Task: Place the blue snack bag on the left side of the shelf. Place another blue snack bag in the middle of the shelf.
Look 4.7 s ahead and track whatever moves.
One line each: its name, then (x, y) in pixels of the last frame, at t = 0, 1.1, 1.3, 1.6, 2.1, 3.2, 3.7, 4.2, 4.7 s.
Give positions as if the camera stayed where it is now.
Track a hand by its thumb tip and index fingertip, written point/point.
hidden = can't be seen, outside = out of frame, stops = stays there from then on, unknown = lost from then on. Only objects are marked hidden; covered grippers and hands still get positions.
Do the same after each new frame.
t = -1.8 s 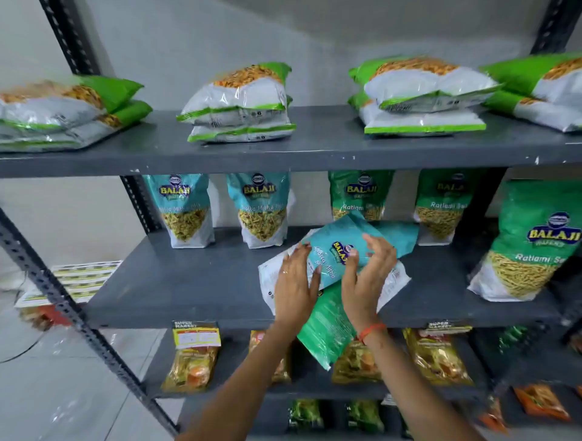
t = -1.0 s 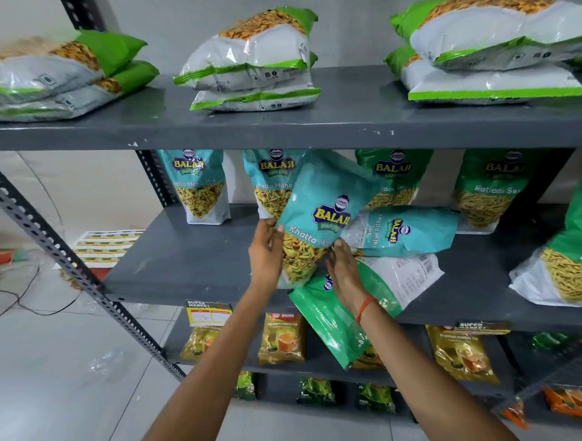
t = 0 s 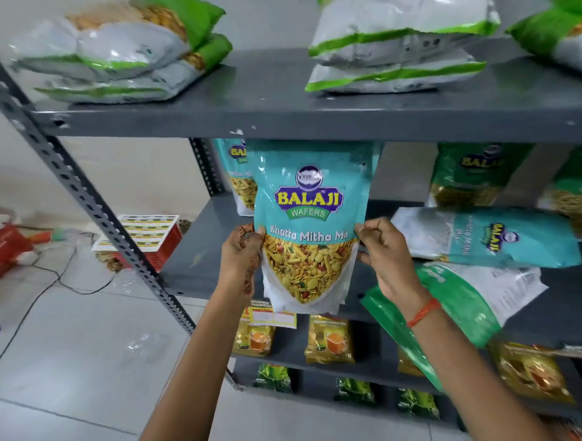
blue Balaji snack bag: (309, 223) (206, 208) stops
blue Balaji snack bag: (482, 236) (482, 236) (482, 236) (482, 236) (461, 231) (369, 226) (323, 211) (306, 216) (293, 218)
left hand: (260, 230)/(264, 234) (211, 220)/(187, 213) (289, 226)/(260, 209) (406, 244)/(388, 219) (440, 246)/(442, 236) (328, 219)/(326, 228) (284, 215)/(282, 215) (279, 232)/(272, 223) (415, 265)/(410, 258)
right hand: (356, 228)/(358, 234) (267, 208)/(267, 201) (323, 219)/(319, 210) (439, 257)/(438, 246) (494, 269)/(500, 258) (427, 238)/(426, 240) (367, 232)/(365, 232) (355, 232)/(351, 228) (470, 281)/(461, 267)

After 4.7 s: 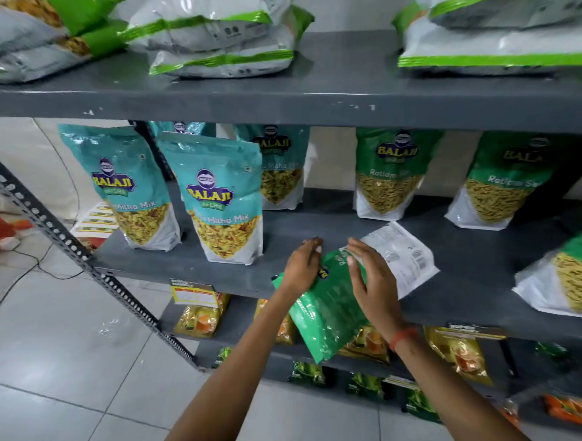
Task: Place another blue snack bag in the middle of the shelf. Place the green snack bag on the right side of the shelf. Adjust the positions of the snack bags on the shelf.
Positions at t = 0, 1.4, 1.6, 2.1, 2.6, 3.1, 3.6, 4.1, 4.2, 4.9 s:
green Balaji snack bag: (350, 286) (404, 229) (403, 230) (385, 215) (378, 214) stops
green Balaji snack bag: (557, 277) (557, 277) (557, 277) (557, 277) (557, 277) (557, 277) outside (551, 228) (555, 231) (573, 231)
left hand: (318, 249)/(320, 242) (351, 224)/(357, 225) (346, 221)/(351, 222) (337, 210)/(343, 213) (342, 217)/(328, 204) (502, 248)/(490, 209) (572, 302)/(535, 261) (511, 290)/(492, 266) (515, 290)/(494, 266) (534, 277)/(499, 240)
right hand: (354, 262)/(352, 249) (459, 245)/(454, 245) (464, 243)/(457, 242) (430, 232)/(418, 234) (421, 228)/(416, 225) (537, 235)/(579, 205) outside (560, 273)/outside (570, 276)/outside outside

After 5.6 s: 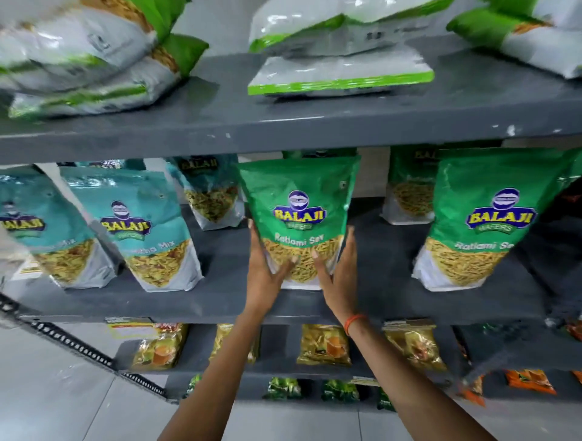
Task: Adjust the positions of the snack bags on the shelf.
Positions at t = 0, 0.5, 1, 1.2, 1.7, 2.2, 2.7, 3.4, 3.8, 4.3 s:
blue Balaji snack bag: (44, 231) (44, 231) (44, 231) (44, 231) (44, 231) (44, 231) (44, 231) (44, 231) (54, 228) (65, 231)
blue Balaji snack bag: (138, 229) (138, 229) (138, 229) (138, 229) (138, 229) (163, 225) (191, 228) (176, 230) stops
green Balaji snack bag: (299, 222) (326, 226) (332, 229) stops
left hand: (297, 259)/(260, 225) (317, 286)/(293, 266) (320, 288)/(298, 268) (322, 289)/(297, 266) (217, 247)/(180, 221) (147, 267)/(124, 251) (176, 280)/(171, 268) (89, 264)/(49, 243) (58, 274)/(34, 259) (62, 283)/(61, 267)
right hand: (313, 252)/(340, 229) (333, 265)/(340, 260) (339, 271)/(348, 262) (341, 270)/(356, 255) (241, 246)/(265, 218) (161, 273)/(188, 255) (184, 281)/(213, 262) (103, 266)/(124, 239) (63, 276)/(103, 247) (74, 279)/(107, 257)

